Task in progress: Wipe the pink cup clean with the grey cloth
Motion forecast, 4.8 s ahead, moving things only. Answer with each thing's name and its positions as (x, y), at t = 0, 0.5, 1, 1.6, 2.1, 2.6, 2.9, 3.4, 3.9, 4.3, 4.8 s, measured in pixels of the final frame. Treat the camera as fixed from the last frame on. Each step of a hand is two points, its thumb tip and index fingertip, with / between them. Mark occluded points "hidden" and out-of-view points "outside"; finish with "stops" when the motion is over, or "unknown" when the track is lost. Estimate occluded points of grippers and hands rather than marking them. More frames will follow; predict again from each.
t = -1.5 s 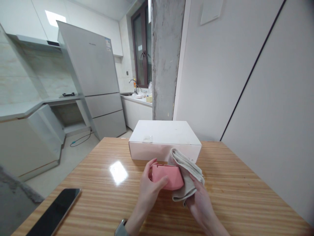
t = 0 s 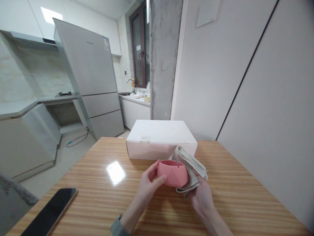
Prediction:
pink faceted cup: (173, 174) (167, 174) (170, 172) (167, 175) (170, 174) (167, 175) (165, 172) (168, 175) (164, 170) (169, 173) (164, 169)
folded grey cloth: (191, 170) (186, 172) (189, 170) (186, 171) (188, 171) (186, 171) (184, 172) (186, 173) (183, 172) (187, 172) (186, 171)
left hand: (165, 175)/(162, 160) (166, 178)/(158, 158) (162, 171)/(159, 157) (169, 182)/(160, 160) (162, 174)/(160, 159) (167, 181)/(157, 157) (165, 175)/(153, 156) (167, 180)/(159, 159) (169, 179)/(153, 158) (165, 175)/(157, 157) (157, 166)/(158, 160)
right hand: (190, 168)/(187, 158) (185, 170)/(182, 162) (187, 170)/(186, 160) (186, 170)/(183, 162) (186, 168)/(182, 161) (186, 166)/(180, 164) (185, 169)/(182, 162) (187, 166)/(179, 162) (184, 169)/(181, 160) (187, 167)/(181, 160) (184, 176)/(186, 165)

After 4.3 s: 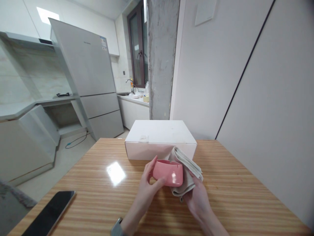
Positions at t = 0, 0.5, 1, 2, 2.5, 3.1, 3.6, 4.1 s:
pink faceted cup: (168, 173) (164, 170) (167, 185) (158, 170) (161, 172) (164, 171) (159, 171) (162, 169)
folded grey cloth: (186, 172) (186, 170) (185, 175) (179, 174) (180, 175) (182, 174) stops
left hand: (164, 176)/(156, 157) (156, 167)/(158, 160) (157, 171)/(175, 180) (154, 166)/(152, 158) (163, 174)/(151, 158) (168, 181)/(154, 157) (164, 184)/(157, 156) (167, 182)/(151, 154)
right hand: (187, 167)/(181, 160) (183, 176)/(186, 165) (184, 172)/(178, 165) (182, 172)/(179, 164) (181, 172)/(178, 164) (183, 168)/(177, 162) (184, 167)/(178, 164) (185, 166)/(179, 163)

